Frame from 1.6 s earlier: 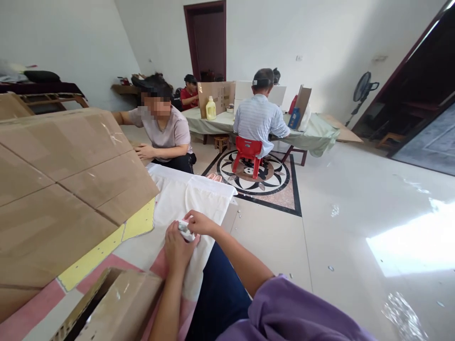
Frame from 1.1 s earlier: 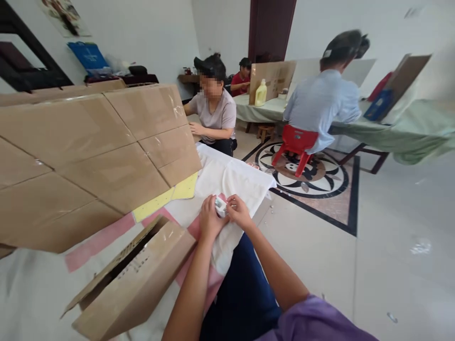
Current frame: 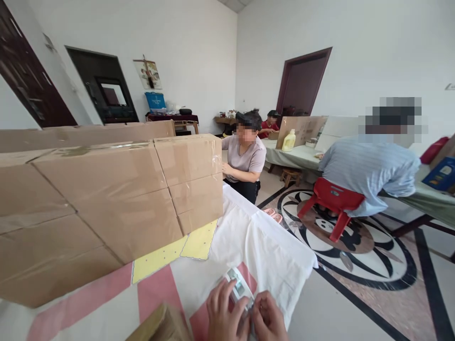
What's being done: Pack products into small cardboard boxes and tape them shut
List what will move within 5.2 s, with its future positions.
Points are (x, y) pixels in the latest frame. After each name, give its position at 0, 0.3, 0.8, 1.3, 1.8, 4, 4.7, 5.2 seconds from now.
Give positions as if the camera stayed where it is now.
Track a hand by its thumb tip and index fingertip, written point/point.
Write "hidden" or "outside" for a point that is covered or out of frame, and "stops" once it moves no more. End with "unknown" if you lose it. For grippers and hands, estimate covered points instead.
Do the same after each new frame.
white tape dispenser: (240, 287) (239, 288) (238, 280) (238, 283) (239, 279) (237, 278) (234, 300) (225, 292)
strip of clear tape: hidden hidden hidden hidden hidden hidden (246, 333) outside
left hand: (241, 309)/(249, 296) (242, 308)/(252, 307) (247, 309)/(252, 311) (248, 305)/(251, 307) (247, 310)/(252, 306) (251, 313)/(252, 299) outside/(251, 334) outside
right hand: (253, 301)/(253, 308) (256, 303)/(254, 298) (255, 304)/(257, 292) (256, 302)/(257, 289) (254, 305)/(257, 292) (248, 311)/(254, 285) outside/(252, 315) outside

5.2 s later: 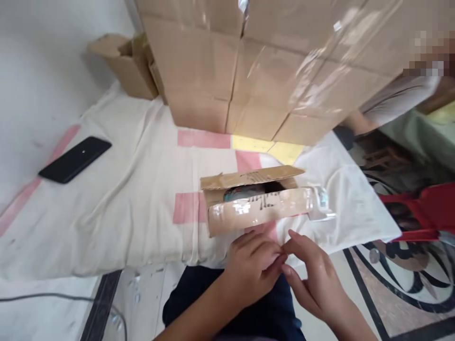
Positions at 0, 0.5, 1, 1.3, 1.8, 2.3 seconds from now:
small brown cardboard box: (257, 201) (248, 193) (250, 193) (252, 195) stops
strip of clear tape: (283, 258) (228, 228) (220, 203) (220, 206) (223, 190) (227, 191)
left hand: (283, 253)/(283, 256) (214, 221)/(222, 227) (219, 193)/(218, 203) (223, 199)/(220, 203) (220, 194)/(211, 176) (225, 198)/(213, 175)
right hand: (284, 261)/(285, 232) (259, 200)/(247, 172) (262, 202)/(251, 175) (261, 205)/(252, 177) (261, 205)/(252, 178) (277, 202)/(277, 174)

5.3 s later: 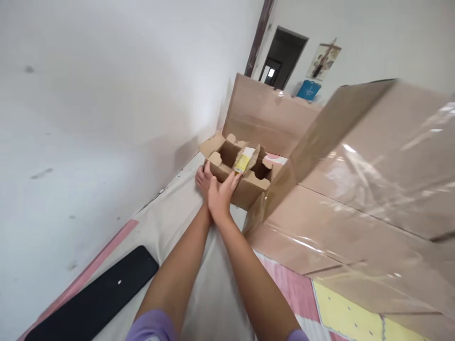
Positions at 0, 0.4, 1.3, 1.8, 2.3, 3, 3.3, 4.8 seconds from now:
small brown cardboard box: (224, 159) (213, 162) (286, 280) outside outside outside outside outside
yellow snack box: (243, 161) (234, 169) outside hidden hidden hidden hidden hidden
right hand: (215, 178)/(232, 171) (229, 180)/(234, 172) unknown

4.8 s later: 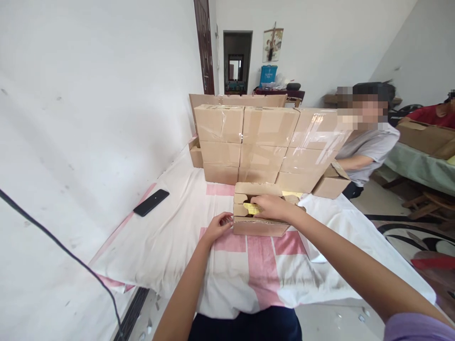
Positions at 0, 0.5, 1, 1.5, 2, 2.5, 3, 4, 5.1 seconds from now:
yellow snack box: (252, 208) (253, 210) (262, 201) (262, 201) (262, 201) (262, 201) (267, 206) hidden hidden
left hand: (233, 224)/(234, 218) (233, 224)/(235, 218) (234, 223)/(235, 215) (233, 221)/(234, 215) (231, 221)/(231, 210) (229, 206)/(231, 203) (255, 206)/(257, 209) (236, 198)/(232, 186) (230, 201)/(236, 202)
right hand: (256, 216)/(251, 208) (256, 216)/(249, 207) (298, 199)/(298, 184) (295, 216)/(282, 201) (287, 214)/(276, 206) (284, 216)/(275, 209) (286, 216)/(277, 211) (293, 213)/(279, 211) (280, 204)/(274, 202)

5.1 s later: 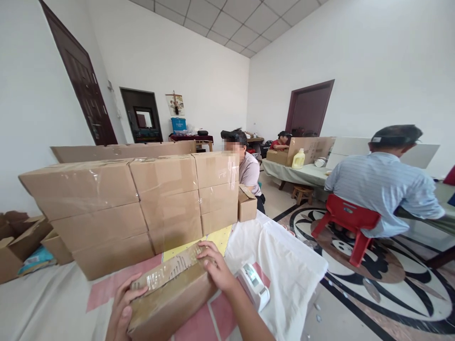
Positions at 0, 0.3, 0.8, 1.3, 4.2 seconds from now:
white tape dispenser: (253, 285) (253, 285) (253, 285) (253, 285) (254, 296)
left hand: (127, 304)/(143, 294) (127, 305)/(145, 293) (142, 322)/(146, 290) (143, 312)/(145, 297) unknown
right hand: (202, 262)/(196, 261) (202, 262)/(196, 263) (204, 261)/(197, 259) (204, 264)/(200, 259) (253, 276)/(256, 277)

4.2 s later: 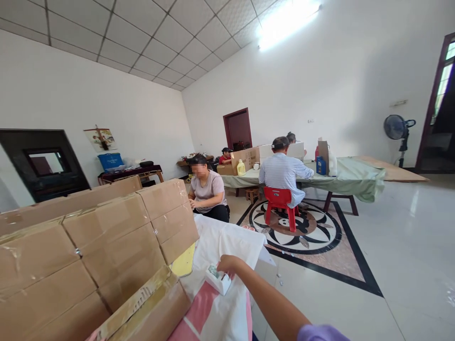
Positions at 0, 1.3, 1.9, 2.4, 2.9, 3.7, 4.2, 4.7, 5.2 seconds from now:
strip of clear tape: hidden hidden hidden hidden (225, 277) (214, 293) outside (102, 340) (112, 318)
right hand: (214, 264)/(216, 264) (212, 277)/(211, 271) unknown

